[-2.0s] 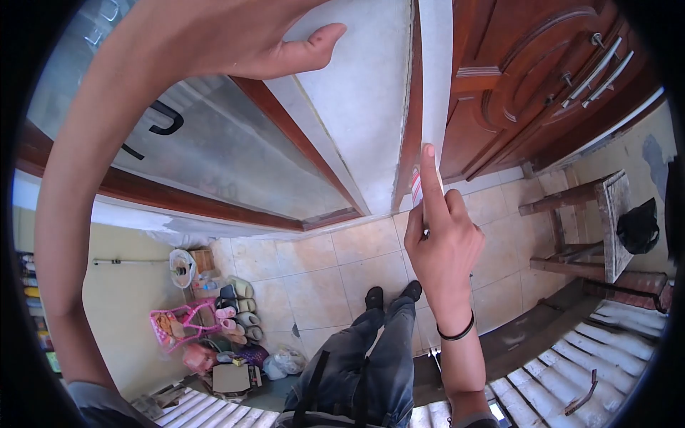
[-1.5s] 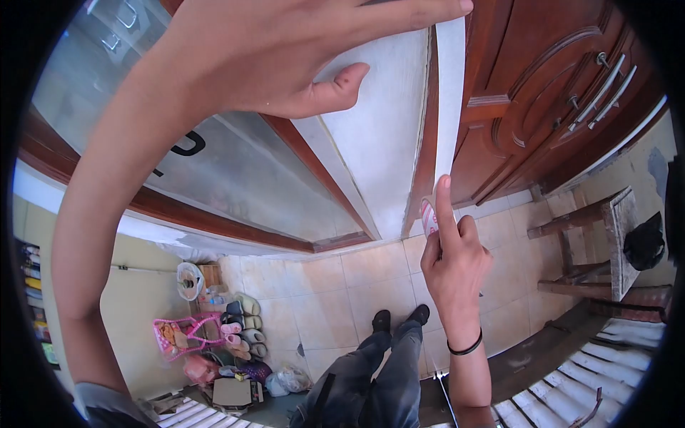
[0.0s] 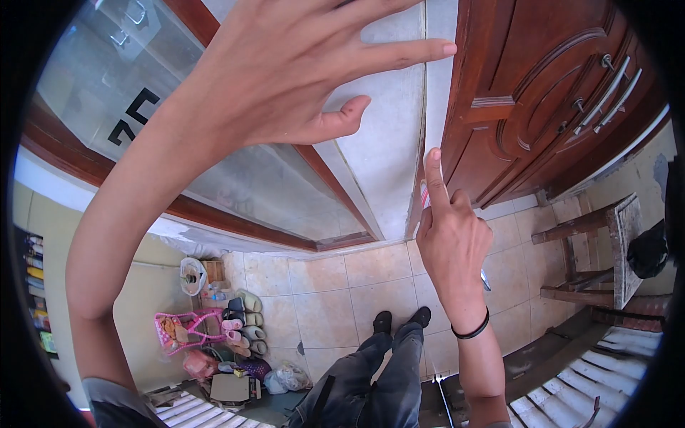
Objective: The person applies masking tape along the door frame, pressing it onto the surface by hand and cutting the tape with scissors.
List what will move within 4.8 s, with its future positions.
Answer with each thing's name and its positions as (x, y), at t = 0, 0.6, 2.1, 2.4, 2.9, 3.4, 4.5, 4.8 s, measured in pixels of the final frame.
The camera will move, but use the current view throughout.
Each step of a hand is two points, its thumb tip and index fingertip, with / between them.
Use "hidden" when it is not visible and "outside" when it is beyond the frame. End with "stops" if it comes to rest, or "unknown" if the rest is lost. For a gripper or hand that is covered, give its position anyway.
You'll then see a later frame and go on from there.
roll of masking tape: (429, 196) (426, 191) (433, 181) (427, 180) (431, 209) (423, 206) (420, 199) (421, 199)
small metal scissors: (484, 277) (482, 277) (475, 260) (460, 248) (438, 231) (432, 221) (463, 262) (464, 263)
left hand: (357, 111)/(440, 58) (357, 133)/(422, 86) (369, 120)/(435, 60) (381, 167)/(432, 129) (391, 169)/(441, 154) (381, 154)/(440, 150) unknown
right hand: (439, 211)/(435, 151) (437, 203)/(431, 147) (429, 201)/(434, 144) (430, 199)/(435, 145) (426, 210)/(460, 211) (424, 208)/(431, 188) (424, 205)/(427, 179) (424, 206)/(428, 179)

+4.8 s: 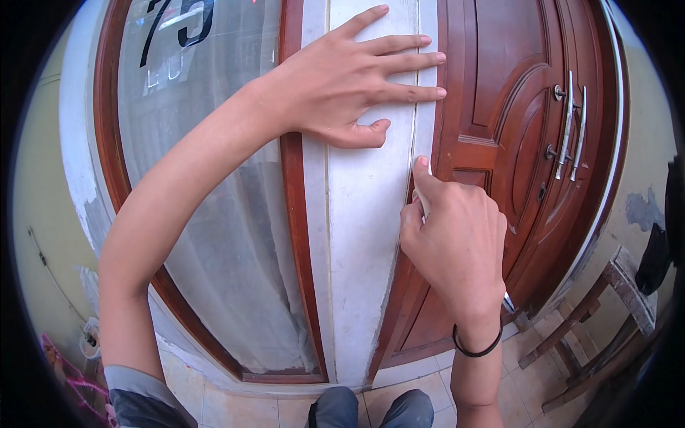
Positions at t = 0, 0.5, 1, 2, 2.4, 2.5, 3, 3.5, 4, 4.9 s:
roll of masking tape: (421, 202) (421, 200) (420, 227) (404, 272) (403, 271) (402, 270) (403, 270) (402, 270) (404, 269) (402, 294)
small metal scissors: (507, 302) (511, 299) (476, 300) (413, 297) (458, 349) (459, 348) (463, 347) (463, 347) (465, 344) (433, 333)
right hand: (427, 207)/(428, 168) (428, 204)/(431, 182) (428, 219)/(427, 181) (408, 283)/(415, 236) (410, 278)/(411, 234) (409, 277)/(412, 234) (409, 273)/(413, 234) (406, 274)/(414, 233) (405, 275)/(412, 233) (412, 301)/(415, 252)

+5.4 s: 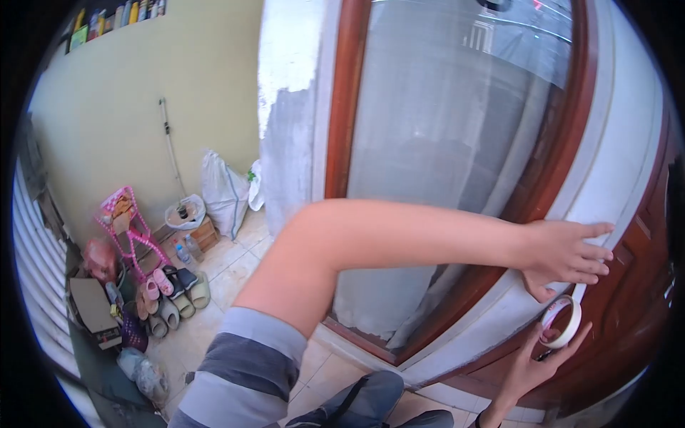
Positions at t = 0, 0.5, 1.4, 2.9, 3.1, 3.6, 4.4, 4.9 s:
roll of masking tape: (560, 322) (561, 321) (512, 350) (515, 348) stops
left hand: (553, 295)/(595, 274) (555, 296)/(593, 274) (551, 274)/(592, 274) (545, 268)/(589, 270) (546, 271)/(591, 276) (529, 288)/(573, 290) (523, 295)/(565, 303) (532, 296)/(571, 306)
right hand: (546, 327)/(588, 320) (545, 330)/(572, 327) (500, 360)/(527, 342) (507, 352)/(528, 329) (509, 350)/(527, 329) (507, 353)/(527, 329) stops

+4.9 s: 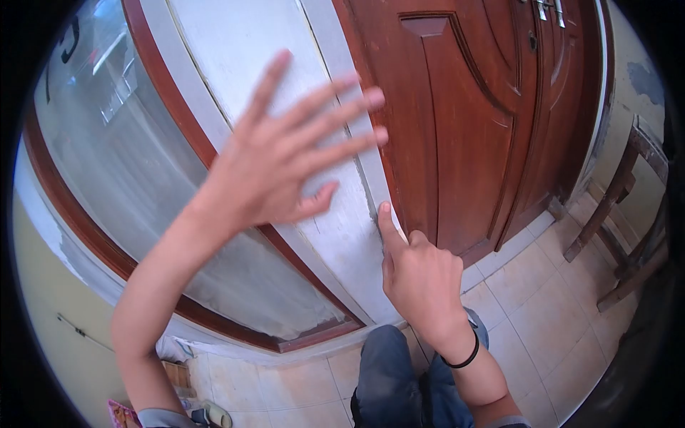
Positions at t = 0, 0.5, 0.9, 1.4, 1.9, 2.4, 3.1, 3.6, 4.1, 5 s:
roll of masking tape: (395, 232) (397, 232) (406, 271) (412, 285) (405, 278) (404, 274) (406, 288) (399, 284) (399, 283) (410, 292)
small metal scissors: hidden hidden (426, 304) (454, 341) (452, 336) (451, 333) hidden hidden hidden (422, 316)
left hand: (320, 184)/(386, 140) (345, 246)/(390, 194) (340, 239)/(391, 195) (345, 237)/(383, 200) unknown
right hand: (393, 256)/(386, 208) (400, 261)/(393, 207) (408, 290)/(426, 253) (411, 296)/(401, 261) (408, 291)/(399, 254) (403, 288)/(398, 253) (406, 298)/(400, 269) (401, 289)/(395, 262) (401, 288)/(395, 261) (405, 310)/(429, 277)

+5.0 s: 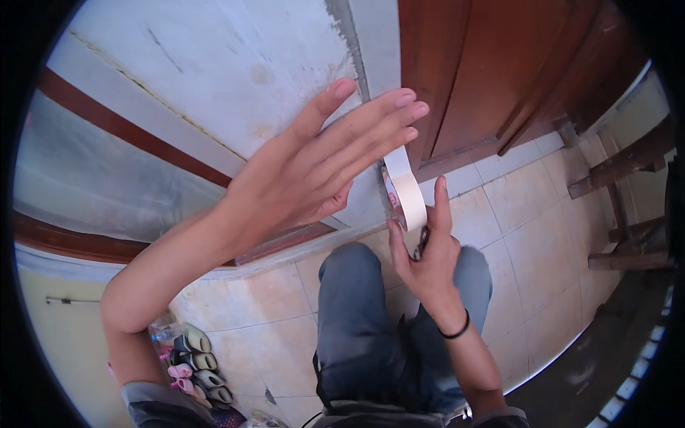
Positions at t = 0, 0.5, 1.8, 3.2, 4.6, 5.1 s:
roll of masking tape: (405, 200) (408, 240) (397, 213) (395, 211) (395, 234) (393, 225)
small metal scissors: (422, 243) (413, 267) hidden hidden hidden hidden
left hand: (325, 166)/(406, 126) (331, 180)/(399, 144) (347, 202)/(392, 158) (360, 208)/(395, 181) (364, 204)/(399, 187) (362, 205)/(400, 189)
right hand: (395, 228)/(439, 180) (397, 245)/(405, 220) (395, 223)/(393, 195) (393, 218)/(390, 192) (393, 237)/(393, 215) (389, 231)/(390, 208)

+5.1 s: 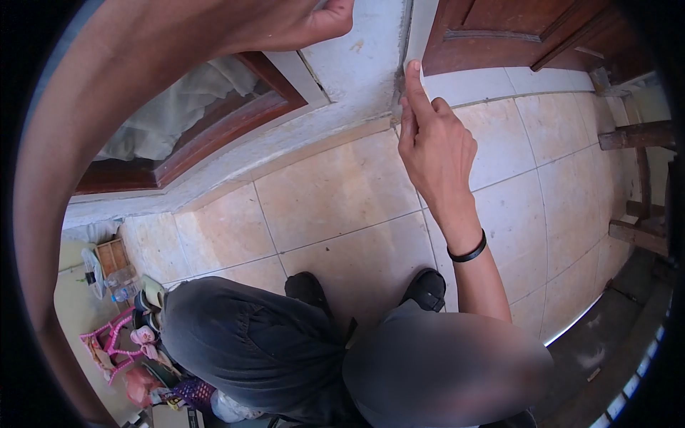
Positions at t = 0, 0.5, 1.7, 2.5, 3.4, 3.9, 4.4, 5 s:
roll of masking tape: (414, 96) (413, 93) (418, 92) (422, 123) (415, 123) (409, 114) stops
left hand: outside outside (353, 80)/(428, 31) (357, 80)/(425, 48) (354, 79)/(416, 48) (354, 81)/(416, 48) (366, 115)/(405, 76) (364, 116)/(400, 69)
right hand: (406, 109)/(411, 63) (406, 107)/(411, 62) (409, 116)/(416, 66) (420, 152)/(437, 109) (413, 139)/(411, 99) (407, 131)/(406, 90) stops

